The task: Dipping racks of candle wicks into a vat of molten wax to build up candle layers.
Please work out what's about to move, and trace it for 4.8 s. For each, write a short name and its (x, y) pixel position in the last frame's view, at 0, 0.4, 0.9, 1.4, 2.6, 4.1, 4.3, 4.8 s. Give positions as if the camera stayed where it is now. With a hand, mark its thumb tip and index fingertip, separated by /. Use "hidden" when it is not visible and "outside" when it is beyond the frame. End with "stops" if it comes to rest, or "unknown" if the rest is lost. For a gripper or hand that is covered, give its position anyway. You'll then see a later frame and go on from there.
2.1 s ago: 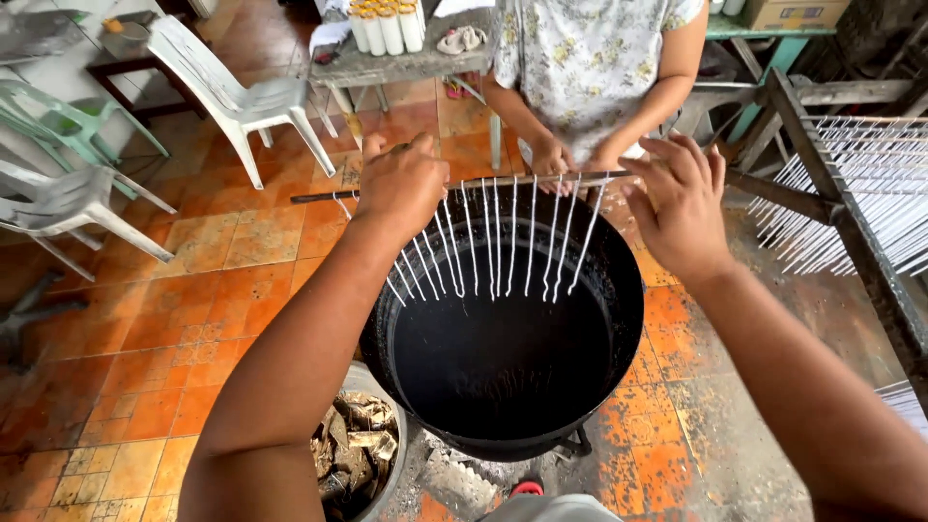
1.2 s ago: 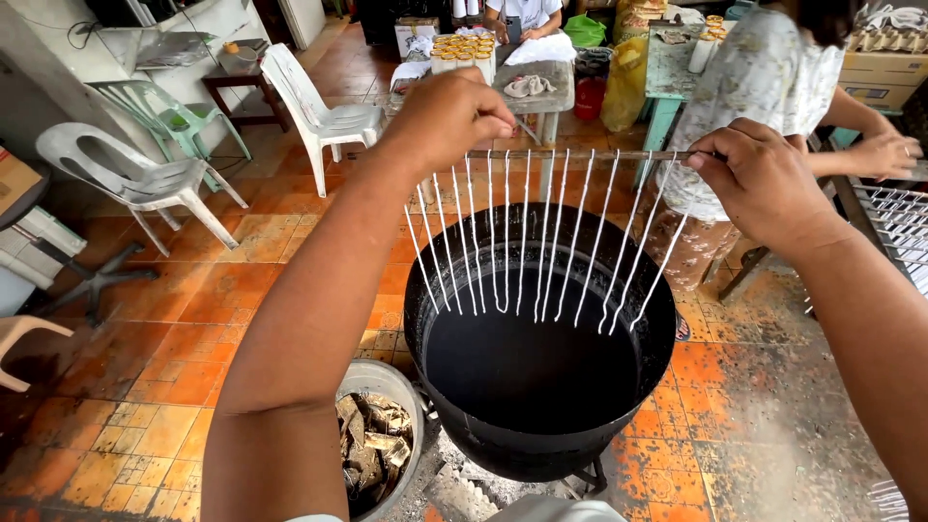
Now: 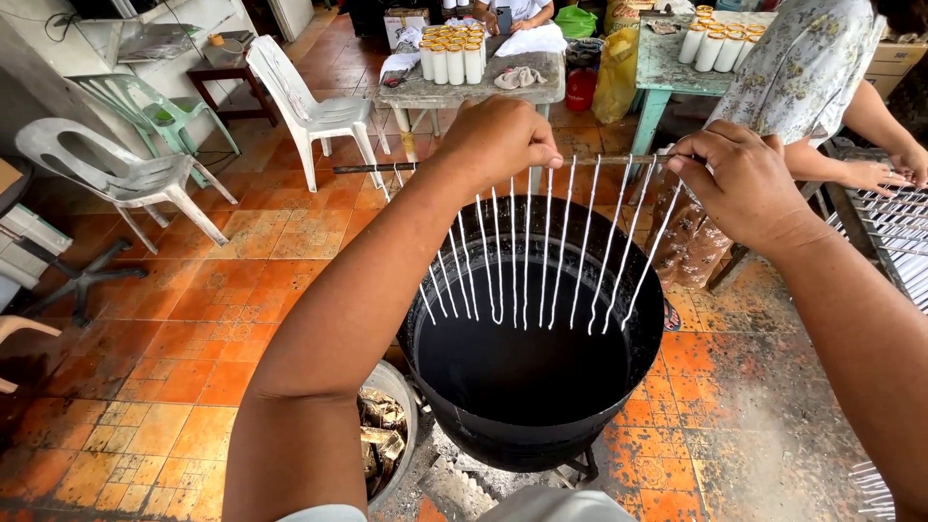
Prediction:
wooden rod with hanging white candle wicks: (528, 218) (520, 242) (525, 340) (509, 337) (522, 333) (555, 208) (550, 192) (540, 180)
left hand: (562, 161)/(552, 162) (484, 212)/(486, 212) (493, 335)/(491, 333) (498, 338)/(494, 339) (505, 333)/(502, 334) (503, 172)/(500, 166) (502, 151)/(499, 146) (516, 131)/(511, 117)
right hand: (677, 160)/(677, 161) (651, 204)/(651, 204) (611, 335)/(609, 314) (586, 378)/(580, 375) (591, 386)/(583, 380) (725, 120)/(723, 111) (674, 104)/(669, 92) (649, 91)/(644, 85)

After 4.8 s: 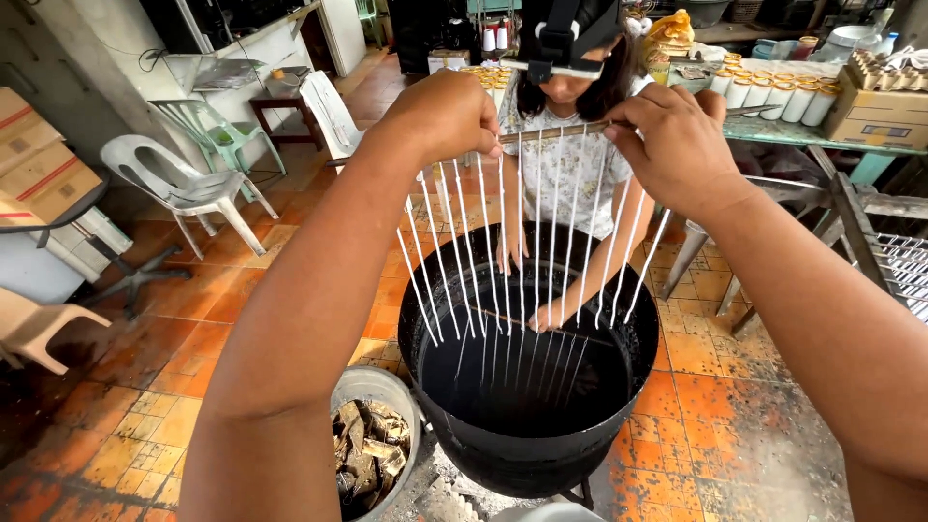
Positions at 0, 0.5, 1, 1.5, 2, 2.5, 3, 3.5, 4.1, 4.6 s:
wooden rod with hanging white candle wicks: (519, 200) (516, 204) (516, 216) (511, 228) (501, 252) (511, 273) (518, 282) stops
left hand: (496, 157)/(494, 146) (491, 215)/(493, 205) (508, 216)/(492, 202) (502, 228)/(499, 219) (495, 285)/(489, 269) (497, 279)/(500, 262) (499, 290)/(514, 279) (504, 295)/(511, 286) (510, 314)/(505, 297) (478, 370)/(479, 373)
right hand: (613, 130)/(612, 125) (625, 134)/(630, 134) (612, 151)/(615, 151) (602, 168)/(605, 166) (601, 198)/(607, 198) (595, 230)/(601, 224) (595, 242)/(601, 235) stops

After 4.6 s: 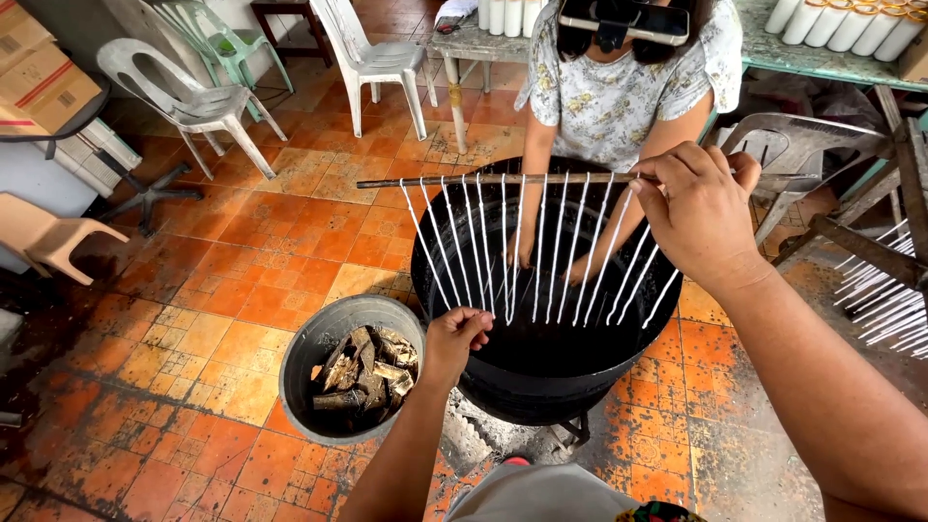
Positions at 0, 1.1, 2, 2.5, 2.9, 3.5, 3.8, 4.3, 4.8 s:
wooden rod with hanging white candle wicks: (534, 226) (528, 242) (547, 287) (546, 296) (543, 295) (544, 299) (541, 312) (553, 323) (547, 322)
left hand: (488, 316)/(489, 317) (466, 356)/(459, 368) (517, 272)/(517, 268) (510, 278)/(508, 280) (497, 274)/(495, 277) (511, 290)/(512, 280) (515, 313)/(509, 311) (515, 326)/(507, 324) (516, 320)/(515, 319)
right hand: (638, 185)/(642, 175) (622, 203)/(625, 198) (594, 273)/(595, 265) (590, 283)/(592, 277) (592, 284)/(593, 278) (588, 288)/(589, 282) (583, 305)/(585, 299) (586, 334)/(587, 301) (606, 326)/(600, 302)

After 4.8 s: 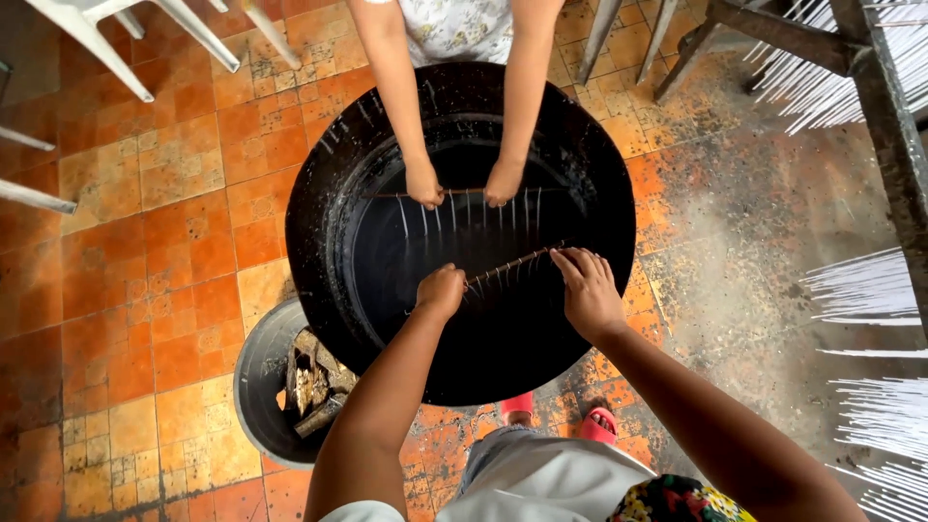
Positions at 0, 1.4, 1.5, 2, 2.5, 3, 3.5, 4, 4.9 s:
wooden rod with hanging white candle wicks: (496, 276) (485, 261) (490, 258) (470, 252) (451, 269) (475, 272) (480, 313) (478, 294) (478, 298)
left hand: (463, 289)/(461, 287) (459, 275)/(458, 273) (457, 277)/(456, 273) (426, 253)/(424, 248) (395, 254)/(387, 244) (416, 277)/(414, 257) (392, 299)/(383, 289) (278, 424)/(270, 391) (220, 468)/(199, 451)
right hand: (568, 277)/(552, 251) (585, 266)/(578, 244) (577, 266)/(575, 249) (573, 218)/(569, 213) (528, 183)/(519, 168) (539, 186)/(537, 174) (564, 194)/(564, 176) (569, 210)/(567, 195) (576, 218)/(572, 216)

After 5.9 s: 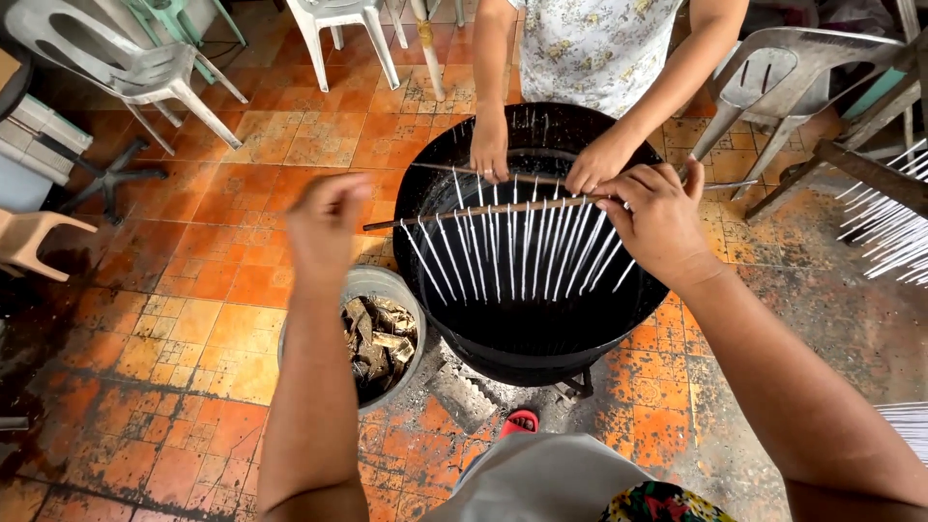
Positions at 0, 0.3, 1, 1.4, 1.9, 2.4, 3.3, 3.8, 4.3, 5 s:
wooden rod with hanging white candle wicks: (525, 238) (542, 244) (547, 274) (533, 266) (535, 259) (533, 256) (550, 208) (542, 215) (527, 220) (533, 199)
left hand: (367, 192)/(368, 186) (504, 225)/(506, 213) (510, 268)/(508, 265) (517, 269)/(515, 268) (520, 264)/(516, 263) (520, 256)/(516, 255) (514, 196)/(514, 196) (497, 193)/(499, 191) (393, 152)/(394, 138) (361, 188)/(364, 175)
right hand: (599, 199)/(602, 192) (598, 208)/(600, 198) (606, 283)/(619, 255) (591, 303)/(597, 268) (572, 306)/(572, 293) (581, 300)/(574, 287) (569, 299)/(572, 301) (735, 175)/(698, 179) (736, 170)/(703, 180) (745, 150)/(718, 164)

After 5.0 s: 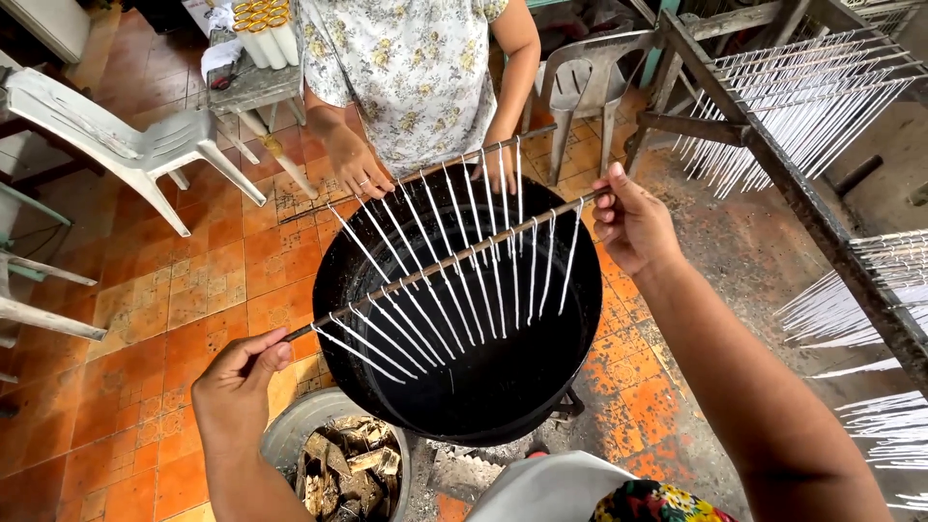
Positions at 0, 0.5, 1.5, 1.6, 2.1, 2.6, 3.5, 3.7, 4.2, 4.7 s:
wooden rod with hanging white candle wicks: (461, 281) (492, 254) outside outside hidden outside outside outside outside outside
left hand: (281, 349)/(279, 333) (260, 289)/(244, 275) outside outside outside outside outside outside outside outside
right hand: (614, 167)/(599, 185) (732, 144)/(712, 142) unknown

